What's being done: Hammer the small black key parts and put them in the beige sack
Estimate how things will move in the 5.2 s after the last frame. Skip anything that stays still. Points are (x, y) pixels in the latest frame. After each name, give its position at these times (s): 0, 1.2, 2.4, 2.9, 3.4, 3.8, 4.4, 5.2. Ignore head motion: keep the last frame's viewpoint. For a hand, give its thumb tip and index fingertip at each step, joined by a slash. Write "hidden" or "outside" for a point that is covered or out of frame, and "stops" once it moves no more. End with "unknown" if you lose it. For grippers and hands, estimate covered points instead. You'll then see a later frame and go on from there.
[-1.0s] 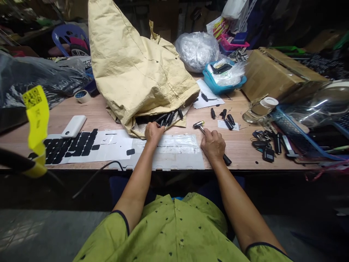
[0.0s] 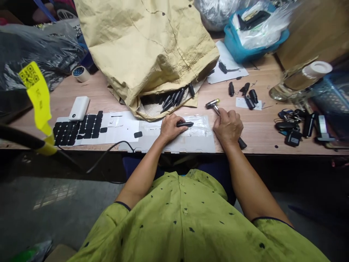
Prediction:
small hammer with black handle: (221, 116) (201, 137) (221, 125) (220, 124) (219, 123) (219, 122) (216, 122) (197, 133)
small black key part: (184, 124) (185, 129) (188, 131) hidden hidden hidden hidden hidden
small black key part: hidden hidden hidden hidden hidden hidden (174, 114) (184, 124)
left hand: (185, 127)/(184, 123) (186, 132)/(187, 129) (187, 136)/(189, 135) unknown
right hand: (218, 119)/(218, 110) (200, 140)/(194, 128) (220, 124)/(218, 119) (218, 123)/(216, 118) (217, 122)/(216, 117) (216, 123)/(214, 117) (215, 122)/(212, 117) (198, 134)/(191, 125)

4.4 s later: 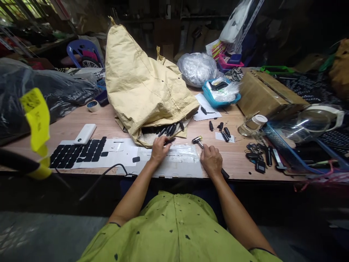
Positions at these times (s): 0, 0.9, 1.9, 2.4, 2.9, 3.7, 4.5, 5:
small hammer with black handle: (205, 151) (189, 160) (202, 150) (202, 149) (201, 148) (201, 149) (195, 153) (187, 160)
small black key part: (169, 141) (178, 151) (185, 168) hidden hidden hidden hidden hidden
small black key part: hidden hidden hidden hidden hidden (161, 132) (179, 150) (177, 149)
left hand: (169, 144)/(169, 141) (180, 153)/(180, 150) (182, 171)/(185, 168) unknown
right hand: (204, 150)/(202, 146) (190, 161)/(183, 152) (202, 149)/(199, 144) (201, 149)/(198, 143) (201, 149)/(199, 143) (201, 149)/(198, 143) (195, 154)/(190, 145) (188, 161)/(182, 153)

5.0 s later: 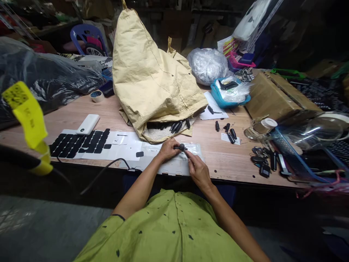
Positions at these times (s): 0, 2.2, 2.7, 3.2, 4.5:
small hammer with black handle: (189, 159) (204, 147) (205, 147) (202, 149) (203, 149)
right hand: (190, 159)/(184, 151) (202, 147)/(201, 142) (203, 148)/(201, 141) stops

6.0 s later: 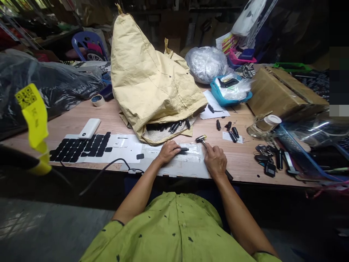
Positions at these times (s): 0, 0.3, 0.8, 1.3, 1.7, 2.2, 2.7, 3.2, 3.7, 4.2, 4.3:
small hammer with black handle: (209, 151) (207, 150) (206, 150) (206, 150) (207, 150) (205, 150) (208, 149) (192, 161) (194, 161) (207, 149) (207, 148)
small black key part: (182, 149) (191, 181) hidden hidden hidden hidden hidden hidden hidden hidden hidden
small black key part: hidden hidden hidden hidden (174, 128) (176, 134) (180, 151) stops
left hand: (179, 149)/(181, 150) (185, 179)/(190, 177) unknown
right hand: (208, 150)/(204, 144) (207, 151)/(204, 144) (206, 150)/(203, 143) (206, 151)/(203, 144) (206, 151)/(203, 143) (205, 151)/(202, 143) (207, 150)/(204, 142) (191, 162)/(185, 153) (195, 161)/(189, 153) (206, 148)/(204, 143) (206, 148)/(203, 143)

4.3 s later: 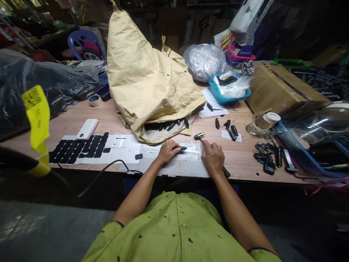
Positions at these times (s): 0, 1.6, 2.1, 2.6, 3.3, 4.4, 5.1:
small hammer with black handle: (207, 147) (206, 146) (206, 146) (207, 147) (206, 147) (193, 158) (192, 158)
small black key part: hidden hidden hidden hidden (171, 123) (180, 149) (179, 148)
right hand: (205, 147)/(203, 142) (204, 147)/(202, 140) (204, 147)/(202, 140) (206, 148)/(203, 140) (204, 148)/(202, 141) (193, 158)/(187, 149) (192, 159)/(186, 150)

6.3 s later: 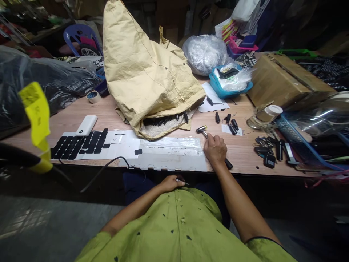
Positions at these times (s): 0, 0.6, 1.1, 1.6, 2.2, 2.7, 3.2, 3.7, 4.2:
small hammer with black handle: (209, 140) (209, 141) (209, 142) (208, 141) (203, 146) (191, 152) (199, 150) (188, 153) (196, 152)
small black key part: hidden hidden (163, 122) (180, 143) (182, 143) stops
left hand: (185, 186)/(185, 184) (188, 177)/(188, 178) (162, 126)/(160, 124) (179, 146)/(179, 142) stops
right hand: (208, 140)/(206, 135) (207, 141)/(206, 135) (207, 141)/(206, 136) (207, 141)/(206, 136) (201, 145)/(197, 136) (191, 153)/(185, 144) (198, 151)/(194, 143) (189, 153)/(183, 145) (196, 151)/(190, 144)

